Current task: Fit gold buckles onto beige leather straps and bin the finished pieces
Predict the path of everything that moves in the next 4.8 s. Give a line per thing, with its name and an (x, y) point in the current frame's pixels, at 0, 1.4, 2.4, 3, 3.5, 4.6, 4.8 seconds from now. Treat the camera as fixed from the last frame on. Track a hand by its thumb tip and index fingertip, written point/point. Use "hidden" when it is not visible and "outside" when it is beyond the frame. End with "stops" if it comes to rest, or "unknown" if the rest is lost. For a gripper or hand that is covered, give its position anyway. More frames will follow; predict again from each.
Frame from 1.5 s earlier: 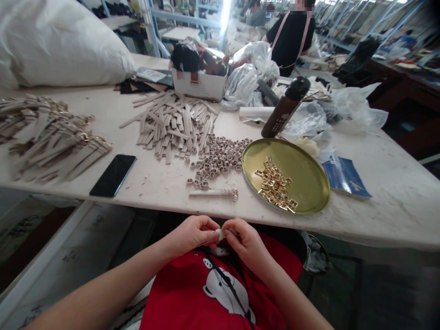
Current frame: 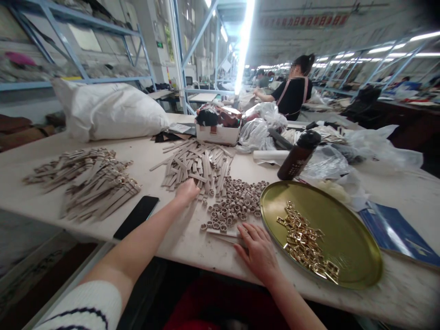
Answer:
beige leather strap: (195, 182) (206, 268) (233, 284) (235, 256) (235, 254) (229, 294) (231, 286)
gold buckle: hidden hidden hidden hidden (279, 217) (239, 302) (234, 282)
small beige leather loop: hidden (242, 215) (253, 266) hidden hidden hidden hidden
left hand: (197, 188)/(195, 188) (218, 254)/(222, 253) (235, 286)/(230, 302) (242, 256)/(242, 263) (240, 253)/(235, 263) (239, 292)/(232, 298) (239, 286)/(232, 296)
right hand: (238, 244)/(238, 226) (242, 218)/(245, 220) (256, 272)/(257, 265) (269, 237)/(269, 229) (281, 220)/(278, 219) (243, 288)/(239, 287) (240, 285)/(241, 287)

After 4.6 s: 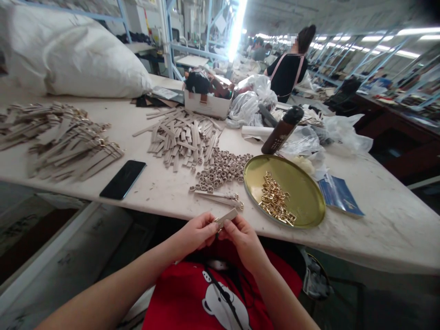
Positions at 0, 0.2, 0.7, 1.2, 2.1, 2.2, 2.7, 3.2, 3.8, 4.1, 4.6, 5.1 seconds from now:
beige leather strap: (214, 226) (215, 223) (220, 216) (211, 204) (212, 216) (210, 216) (214, 211) (219, 215) (221, 238) (221, 240) (219, 207) (214, 198)
gold buckle: (221, 230) (218, 221) (217, 218) (218, 216) (219, 213) (219, 212) (221, 218) (231, 216) (232, 238) (237, 241) (232, 210) (235, 208)
small beige leather loop: hidden hidden hidden (239, 177) (220, 217) (217, 219) hidden hidden (223, 239) (222, 241) hidden hidden
left hand: (221, 224)/(216, 230) (221, 222)/(215, 230) (224, 217)/(216, 221) (219, 202)/(215, 209) (217, 220)/(218, 222) (215, 220)/(217, 216) (223, 216)/(218, 213) (224, 221)/(224, 215) (227, 240)/(225, 238) (227, 241)/(225, 241) (226, 212)/(218, 213) (174, 164)/(174, 163)
right hand: (225, 220)/(222, 222) (222, 221)/(223, 224) (223, 221)/(223, 225) (241, 178)/(239, 180) (220, 216)/(219, 213) (221, 215)/(220, 214) (223, 217)/(216, 218) (227, 212)/(231, 212) (227, 236)/(227, 239) (229, 235)/(224, 234) (230, 210)/(231, 207) (223, 201)/(224, 189)

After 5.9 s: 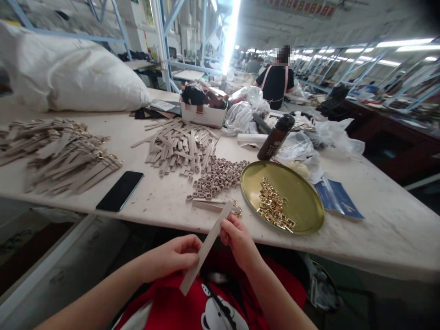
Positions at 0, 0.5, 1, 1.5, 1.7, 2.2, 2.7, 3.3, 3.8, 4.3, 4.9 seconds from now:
beige leather strap: (207, 247) (199, 246) (197, 226) (201, 221) (200, 229) (198, 255) (198, 235) (202, 235) (210, 224) (207, 227) (209, 222)
gold buckle: hidden hidden hidden hidden hidden hidden hidden (264, 193) (228, 219) (221, 228) (223, 226)
small beige leather loop: hidden hidden (226, 183) (224, 195) (226, 203) (226, 225) hidden hidden hidden hidden hidden
left hand: (204, 261)/(201, 258) (212, 230)/(214, 231) (209, 211)/(210, 215) (213, 204)/(214, 212) (214, 215)/(216, 224) (214, 245)/(224, 232) (218, 216)/(217, 225) (222, 218)/(221, 226) (228, 219)/(224, 224) (219, 226)/(216, 232) (220, 223)/(218, 227)
right hand: (220, 219)/(223, 226) (212, 225)/(211, 233) (227, 187)/(225, 186) (224, 191)/(223, 194) (227, 201)/(225, 205) (228, 220)/(231, 227) (253, 209)/(253, 207) (267, 197)/(266, 199) (229, 221)/(225, 221) (223, 225)/(219, 225) (219, 238)/(219, 217)

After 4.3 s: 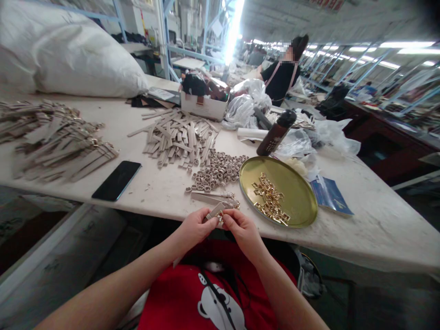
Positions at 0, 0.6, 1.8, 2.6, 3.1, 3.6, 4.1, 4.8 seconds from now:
beige leather strap: (208, 218) (209, 213) (216, 226) (221, 218) (222, 212) (212, 203) (213, 195) (216, 211)
small beige leather loop: hidden hidden hidden hidden hidden (233, 178) (225, 193) (220, 211)
left hand: (220, 217)/(216, 223) (221, 214)/(218, 219) (225, 227)/(219, 234) (227, 219)/(220, 227) (228, 211)/(224, 217) (218, 202)/(213, 210) (216, 194)/(215, 199) (221, 212)/(214, 219)
right hand: (223, 216)/(219, 217) (219, 228)/(219, 209) (224, 225)/(224, 226) (225, 220)/(228, 224) (242, 199)/(236, 206) (234, 179)/(233, 182) (222, 195)/(224, 195) (222, 210)/(224, 207)

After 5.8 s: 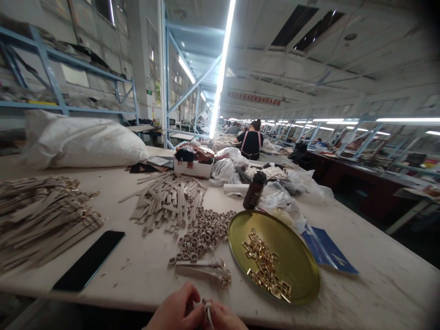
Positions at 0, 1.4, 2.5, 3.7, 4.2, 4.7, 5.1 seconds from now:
beige strap with gold buckle: (199, 265) (199, 265) (207, 258) (34, 202) hidden hidden hidden
beige strap with gold buckle: (203, 271) (203, 271) (209, 263) (33, 204) hidden hidden hidden
beige leather strap: (202, 276) (202, 276) (209, 266) (34, 205) hidden hidden hidden
beige leather strap: (203, 308) (205, 309) (211, 269) (36, 205) hidden hidden hidden
beige leather strap: hidden hidden hidden hidden hidden (173, 199) (170, 271)
gold buckle: (225, 281) (225, 281) (223, 265) hidden hidden hidden hidden
gold buckle: (207, 303) (224, 311) (226, 272) hidden hidden hidden hidden
left hand: (204, 302)/(198, 306) (213, 317)/(212, 309) (212, 268)/(213, 263) (71, 201)/(59, 200) (127, 201)/(130, 198) (173, 201)/(174, 202) (190, 247)/(196, 243)
right hand: (211, 304)/(202, 314) (215, 305)/(214, 312) (225, 276)/(227, 264) unknown

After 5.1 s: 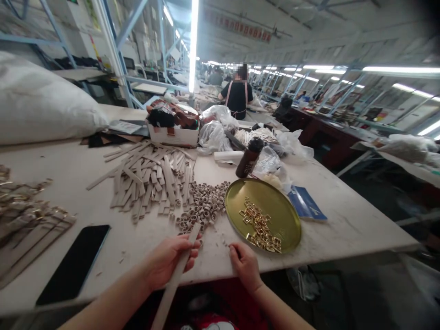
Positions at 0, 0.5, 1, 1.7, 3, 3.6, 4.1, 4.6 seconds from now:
beige leather strap: (177, 274) (187, 313) (190, 285) (186, 276) (206, 265) (208, 257) (212, 251) (216, 246)
small beige leather loop: hidden hidden hidden (212, 227) (221, 253) (211, 254) hidden hidden
left hand: (195, 243)/(199, 235) (202, 274)/(208, 258) (202, 249)/(202, 245) (202, 246)/(203, 253) (211, 263)/(206, 276) (219, 252)/(217, 253) unknown
right hand: (232, 246)/(229, 249) (233, 250)/(230, 251) (233, 232)/(231, 228) (213, 225)/(217, 231) (219, 257)/(218, 252) (229, 242)/(226, 242) (250, 212)/(249, 212) (223, 259)/(221, 255)

